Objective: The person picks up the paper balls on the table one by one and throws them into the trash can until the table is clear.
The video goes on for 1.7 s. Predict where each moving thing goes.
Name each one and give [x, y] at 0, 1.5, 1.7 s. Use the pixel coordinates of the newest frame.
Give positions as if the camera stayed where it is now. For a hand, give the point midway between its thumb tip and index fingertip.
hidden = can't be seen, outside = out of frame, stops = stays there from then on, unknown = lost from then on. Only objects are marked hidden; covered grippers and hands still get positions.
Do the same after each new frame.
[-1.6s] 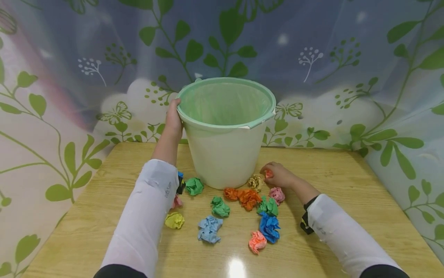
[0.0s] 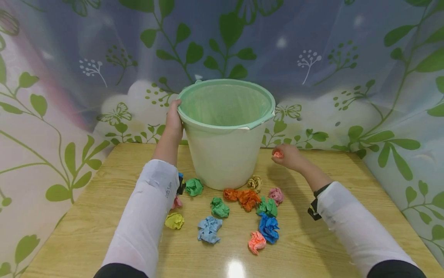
coral crumpled paper ball: [277, 154] [287, 85] [281, 79]
right hand: [270, 156] [276, 91] [269, 84]

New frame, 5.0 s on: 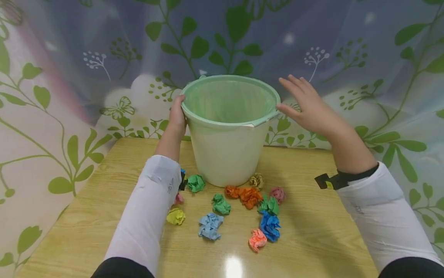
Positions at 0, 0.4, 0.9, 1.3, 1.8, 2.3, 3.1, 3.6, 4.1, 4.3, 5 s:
tan-yellow crumpled paper ball: [257, 181] [257, 181] [257, 181] [257, 181] [257, 181] [257, 184] [264, 186] [265, 185] [268, 175] [273, 164] [291, 133]
right hand: [275, 95] [284, 112] [273, 137] [263, 156] [256, 174] [254, 183] [258, 186] [260, 187] [264, 176] [268, 167] [282, 134]

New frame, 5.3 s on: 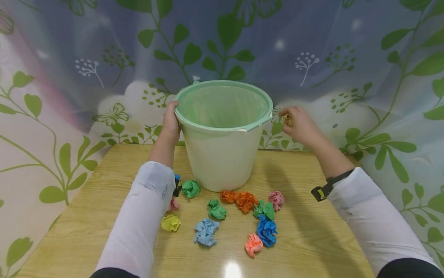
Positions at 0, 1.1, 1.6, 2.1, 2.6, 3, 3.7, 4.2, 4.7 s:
tan-yellow crumpled paper ball: [288, 120] [269, 84] [249, 92] [243, 104] [238, 124] hidden hidden hidden hidden
right hand: [279, 122] [261, 89] [242, 97] [236, 108] [231, 103] [237, 92] [255, 86] [277, 97] [286, 125]

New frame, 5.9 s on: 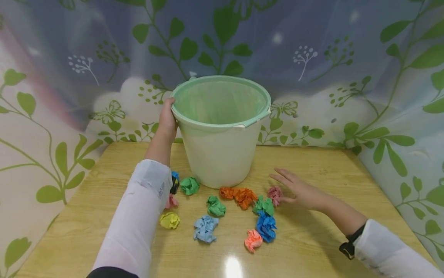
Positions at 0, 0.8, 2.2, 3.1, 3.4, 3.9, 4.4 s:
pink crumpled paper ball: [275, 195] [275, 197] [276, 198] [280, 163] [281, 146] [286, 120] [289, 98]
right hand: [272, 184] [267, 193] [269, 197] [272, 163] [273, 148] [278, 122] [279, 102]

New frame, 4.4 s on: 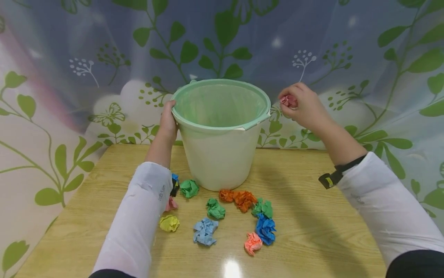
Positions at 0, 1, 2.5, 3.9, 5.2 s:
pink crumpled paper ball: [289, 101] [260, 88] hidden hidden hidden
right hand: [278, 105] [249, 92] [243, 95] [265, 182] [250, 253]

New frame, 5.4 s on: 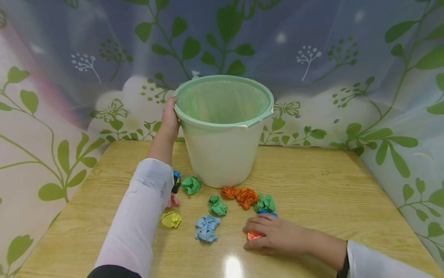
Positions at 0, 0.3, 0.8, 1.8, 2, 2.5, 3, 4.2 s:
coral crumpled paper ball: [255, 236] [254, 229] [256, 220] [256, 208] [258, 198] [274, 156] [274, 109] [241, 87]
right hand: [250, 243] [250, 233] [251, 224] [248, 206] [251, 196] [262, 155] [262, 110] [233, 90]

